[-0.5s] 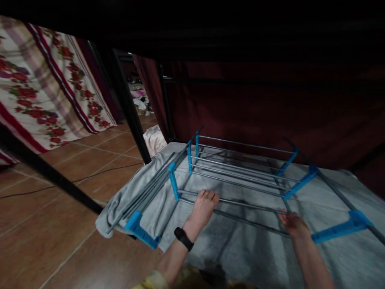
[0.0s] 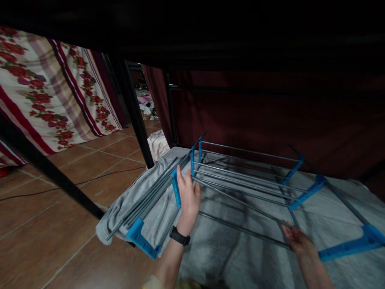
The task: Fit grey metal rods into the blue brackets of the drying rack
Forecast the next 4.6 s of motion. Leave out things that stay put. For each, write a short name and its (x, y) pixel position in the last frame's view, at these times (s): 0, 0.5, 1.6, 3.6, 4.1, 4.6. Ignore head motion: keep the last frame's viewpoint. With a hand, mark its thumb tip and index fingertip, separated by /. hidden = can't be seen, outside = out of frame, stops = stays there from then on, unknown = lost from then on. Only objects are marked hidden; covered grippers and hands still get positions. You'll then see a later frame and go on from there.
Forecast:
grey metal rod: (226, 194) (227, 193) (217, 190) (201, 191) (201, 191) (208, 178)
left hand: (196, 182)/(193, 170) (197, 175)/(190, 168) (201, 180)/(199, 175) (205, 191)/(205, 188) (206, 197)/(208, 196) (205, 194)/(209, 199)

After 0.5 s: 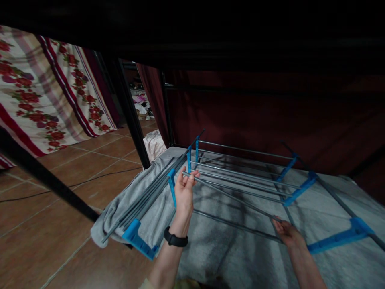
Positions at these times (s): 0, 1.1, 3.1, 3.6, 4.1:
grey metal rod: (224, 192) (213, 189) (198, 191) (198, 190) (205, 177)
left hand: (193, 174)/(187, 167) (198, 179)/(195, 174) (202, 191)/(202, 187) (203, 196)/(205, 195) (201, 193)/(205, 198)
right hand: (282, 223)/(288, 224) (272, 221)/(278, 221) unknown

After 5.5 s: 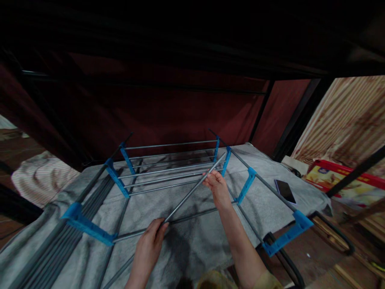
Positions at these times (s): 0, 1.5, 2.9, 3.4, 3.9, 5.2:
grey metal rod: (179, 206) (188, 228) hidden (199, 235) (194, 240) (190, 232)
left hand: (168, 224)/(167, 222) (166, 236)/(171, 233) (153, 273)/(154, 251) (150, 270)/(151, 252) (128, 250)/(129, 251) (128, 249)/(127, 251)
right hand: (209, 174)/(209, 173) (228, 218)/(230, 219) unknown

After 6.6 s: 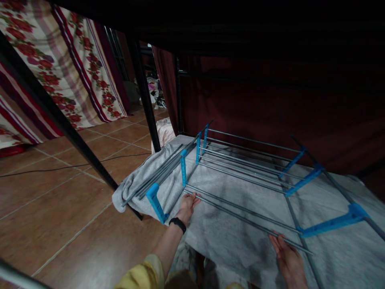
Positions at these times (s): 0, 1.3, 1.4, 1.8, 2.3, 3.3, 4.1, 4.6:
grey metal rod: (236, 217) (236, 214) (235, 214) (236, 214) (234, 203) (214, 180) (220, 166) (223, 169)
left hand: (196, 193)/(194, 194) (197, 192)/(195, 193) (198, 192)/(196, 193) (199, 192)/(196, 193) (225, 193)/(222, 192) (223, 182)/(218, 176) (236, 199)/(232, 191) (234, 200)/(232, 191)

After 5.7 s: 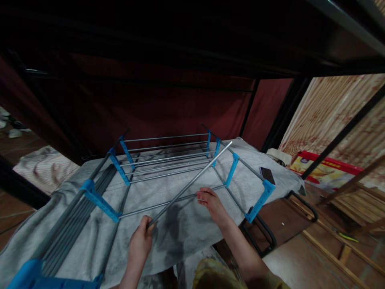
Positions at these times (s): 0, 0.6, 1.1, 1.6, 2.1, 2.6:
grey metal rod: (183, 190) (181, 203) (180, 212) (183, 211) (184, 212) (187, 212)
left hand: (152, 224)/(151, 225) (142, 227)/(146, 225) (145, 230)/(152, 223) (146, 227)/(151, 225) (149, 226)/(152, 223) (149, 227)/(153, 223)
right hand: (201, 193)/(201, 190) (212, 188)/(214, 186) (216, 196)/(219, 197) (219, 199)/(221, 199) (219, 201)/(221, 199) (222, 200)/(222, 198)

